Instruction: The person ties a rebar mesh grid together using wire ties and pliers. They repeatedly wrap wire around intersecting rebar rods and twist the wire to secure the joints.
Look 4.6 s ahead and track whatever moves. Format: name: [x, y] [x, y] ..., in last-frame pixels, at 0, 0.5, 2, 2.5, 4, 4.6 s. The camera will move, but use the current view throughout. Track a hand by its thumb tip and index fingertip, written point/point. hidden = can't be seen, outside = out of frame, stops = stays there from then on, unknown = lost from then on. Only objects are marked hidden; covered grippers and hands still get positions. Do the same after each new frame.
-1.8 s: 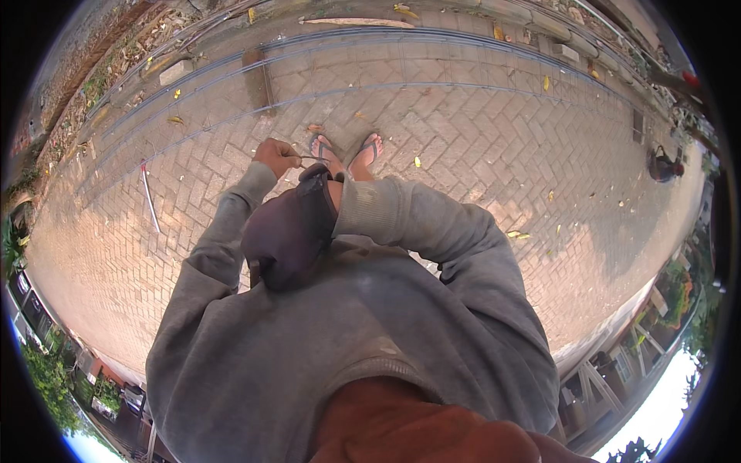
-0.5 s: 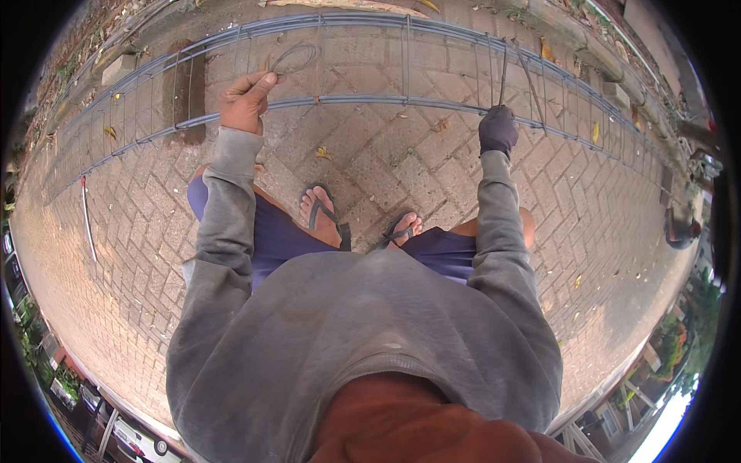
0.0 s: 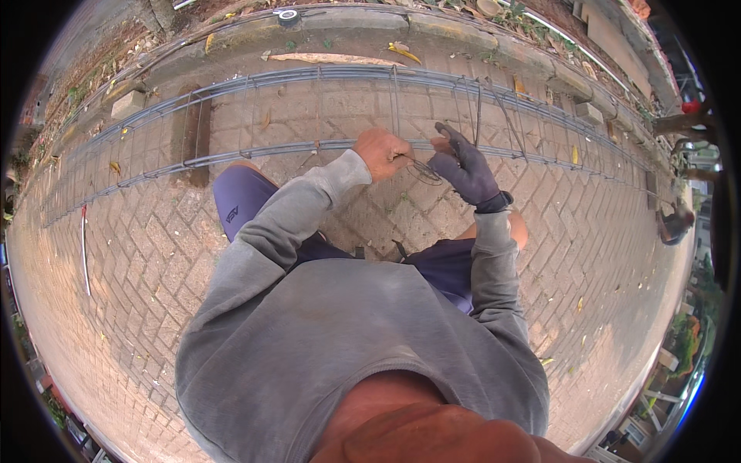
coil of thin tie wire: [424, 171] [401, 198] [399, 212] [398, 210] [410, 204] hidden
left hand: [410, 162]/[411, 159] [407, 180]/[406, 180] [383, 124]/[385, 120] [401, 156]/[401, 152] [389, 153]/[386, 147] [395, 139]/[394, 138]
right hand: [438, 161]/[441, 129] [444, 205]/[442, 187] [400, 158]/[398, 158] [399, 156]/[396, 159] [404, 158]/[403, 157] [407, 158]/[408, 156]

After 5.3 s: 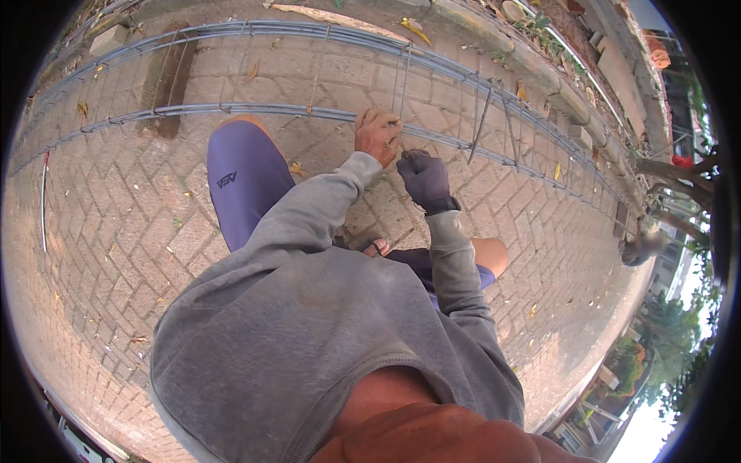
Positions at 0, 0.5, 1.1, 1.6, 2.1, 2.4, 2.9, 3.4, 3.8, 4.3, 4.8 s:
long-handled steel pliers: [496, 113] [496, 113] [496, 113] [496, 113] [493, 110] [528, 137] [522, 156] [449, 146] [444, 145] [434, 167] [452, 154]
left hand: [398, 138]/[401, 127] [403, 127]/[394, 102] [396, 134]/[391, 115] [389, 133]/[394, 125] [402, 135]/[398, 130] [402, 133]/[400, 130] stops
right hand: [399, 160]/[404, 156] [423, 102]/[430, 102] [452, 134]/[457, 132] [472, 115]/[513, 104] [494, 122]/[495, 126] [527, 134]/[526, 116] [522, 165]/[511, 168] [470, 165]/[463, 137] [469, 150]/[464, 128] [435, 202]/[439, 189] [496, 187]/[504, 170]

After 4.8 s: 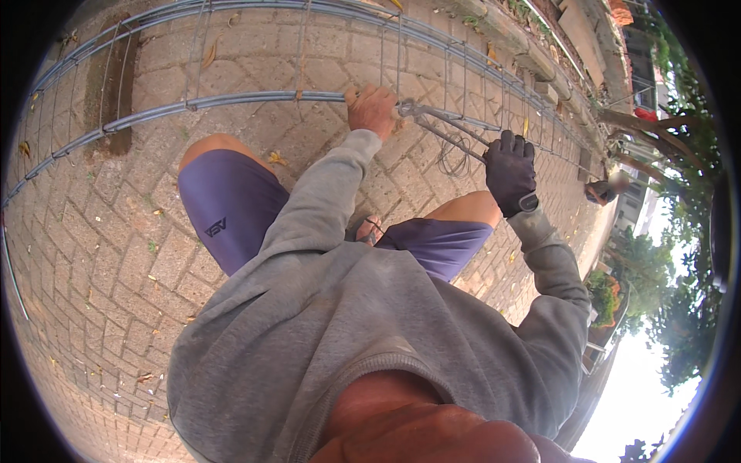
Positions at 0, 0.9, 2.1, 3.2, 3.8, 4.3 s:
long-handled steel pliers: [452, 131] [450, 119] [447, 137] [452, 147] [442, 139] [432, 165]
coil of thin tie wire: [454, 159] [454, 159] [454, 159] hidden hidden [381, 178]
left hand: [385, 113]/[392, 104] [384, 111]/[391, 103] [384, 116]/[389, 90] [369, 2]/outside [392, 120]/[381, 123] [395, 131]/[392, 121]
right hand: [492, 160]/[499, 144] [491, 134]/[500, 130] [468, 174]/[479, 177] [463, 187]/[463, 201] [459, 192]/[467, 195] [445, 208]/[422, 206]

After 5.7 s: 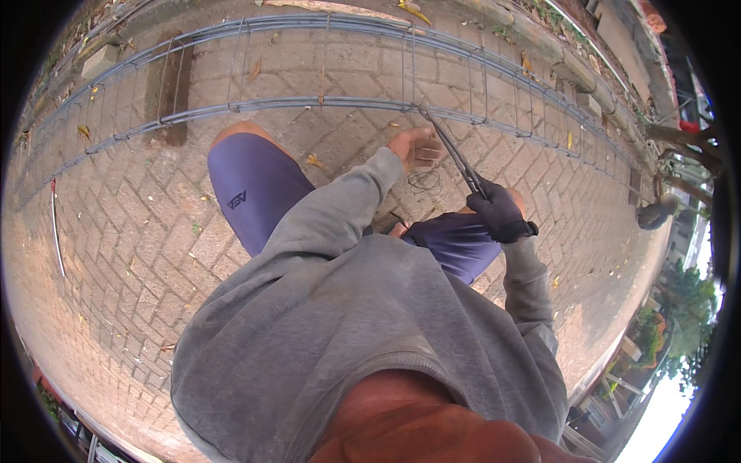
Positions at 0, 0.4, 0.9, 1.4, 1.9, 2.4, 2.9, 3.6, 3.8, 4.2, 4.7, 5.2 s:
long-handled steel pliers: [454, 154] [449, 154] [458, 156] [476, 136] [466, 162] [454, 139] [427, 63] stops
coil of thin tie wire: [424, 179] [420, 185] [451, 177] [462, 172] [472, 167] [408, 172] [315, 184] [264, 139] [264, 154] [252, 192] [276, 231] [205, 230]
left hand: [427, 130]/[434, 133] [431, 130]/[439, 131] [450, 124]/[456, 122] [464, 110]/[469, 110] [457, 129]/[461, 128] [393, 111]/[393, 113] [241, 163]/[253, 148] [201, 165]/[197, 153] [205, 157]/[199, 152] [154, 111]/[148, 119] [200, 84]/[211, 86] [142, 20]/[158, 22]
right hand: [471, 196]/[470, 191] [465, 198]/[459, 191] [478, 189]/[481, 203] [515, 161]/[523, 156] [479, 200]/[487, 196] [468, 185]/[457, 176] [394, 95]/[414, 72] [301, 118]/[288, 86] [289, 143]/[282, 115] [257, 174]/[246, 140] [222, 115]/[235, 117] [187, 58]/[201, 56]

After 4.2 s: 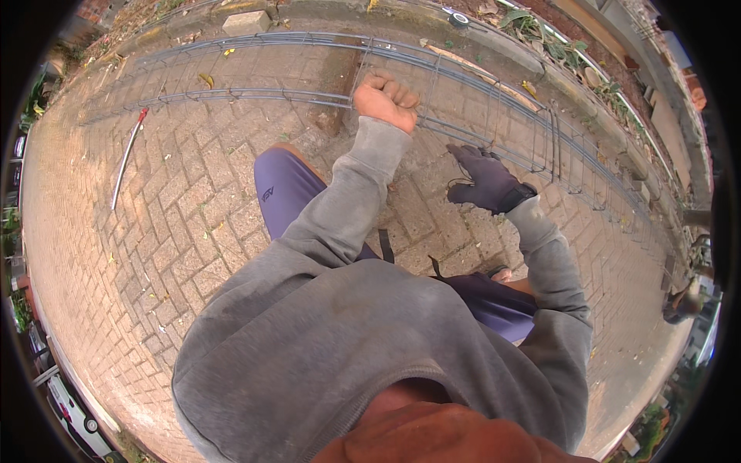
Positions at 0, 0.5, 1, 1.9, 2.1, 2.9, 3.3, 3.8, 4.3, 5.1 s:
coil of thin tie wire: [460, 189] [469, 221] [460, 180] [438, 246] [421, 220] [387, 181] [394, 182] [421, 198] hidden hidden
left hand: [386, 85]/[380, 88] [438, 88]/[435, 94] [465, 19]/[474, 30] [405, 108]/[401, 104] [411, 108]/[410, 98] [428, 101]/[432, 85] [427, 107]/[432, 103] [408, 133]/[410, 134] [407, 134]/[410, 137] [412, 124]/[406, 120]
right hand: [454, 179]/[450, 149] [456, 120]/[455, 127] [499, 72]/[491, 75] [452, 182]/[449, 184] [435, 159]/[432, 159] [418, 137]/[413, 138] [418, 135]/[413, 135] [421, 132]/[418, 137] [416, 134]/[425, 135] [414, 137]/[419, 140]

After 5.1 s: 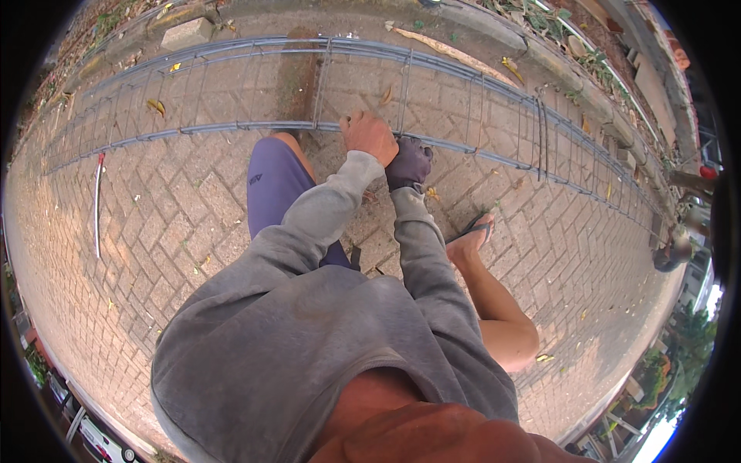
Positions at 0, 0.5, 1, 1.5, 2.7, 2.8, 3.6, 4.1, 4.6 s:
long-handled steel pliers: [542, 135] [542, 135] [542, 135] [542, 135] [542, 135] [542, 135] [528, 127] [461, 138] [452, 106]
left hand: [386, 135]/[379, 129] [388, 123]/[385, 125] [387, 123]/[380, 119] [396, 138]/[399, 132] [402, 131]/[384, 132] [402, 134]/[383, 136] [408, 125]/[390, 120] [408, 121]/[394, 118] [402, 131]/[387, 111]
right hand: [389, 144]/[395, 145] [402, 143]/[399, 140] [397, 148]/[401, 136] [413, 164]/[410, 174] [533, 157]/[555, 158] [533, 156]/[554, 156] [519, 149]/[513, 155] [464, 180]/[465, 190] [452, 135]/[448, 142]

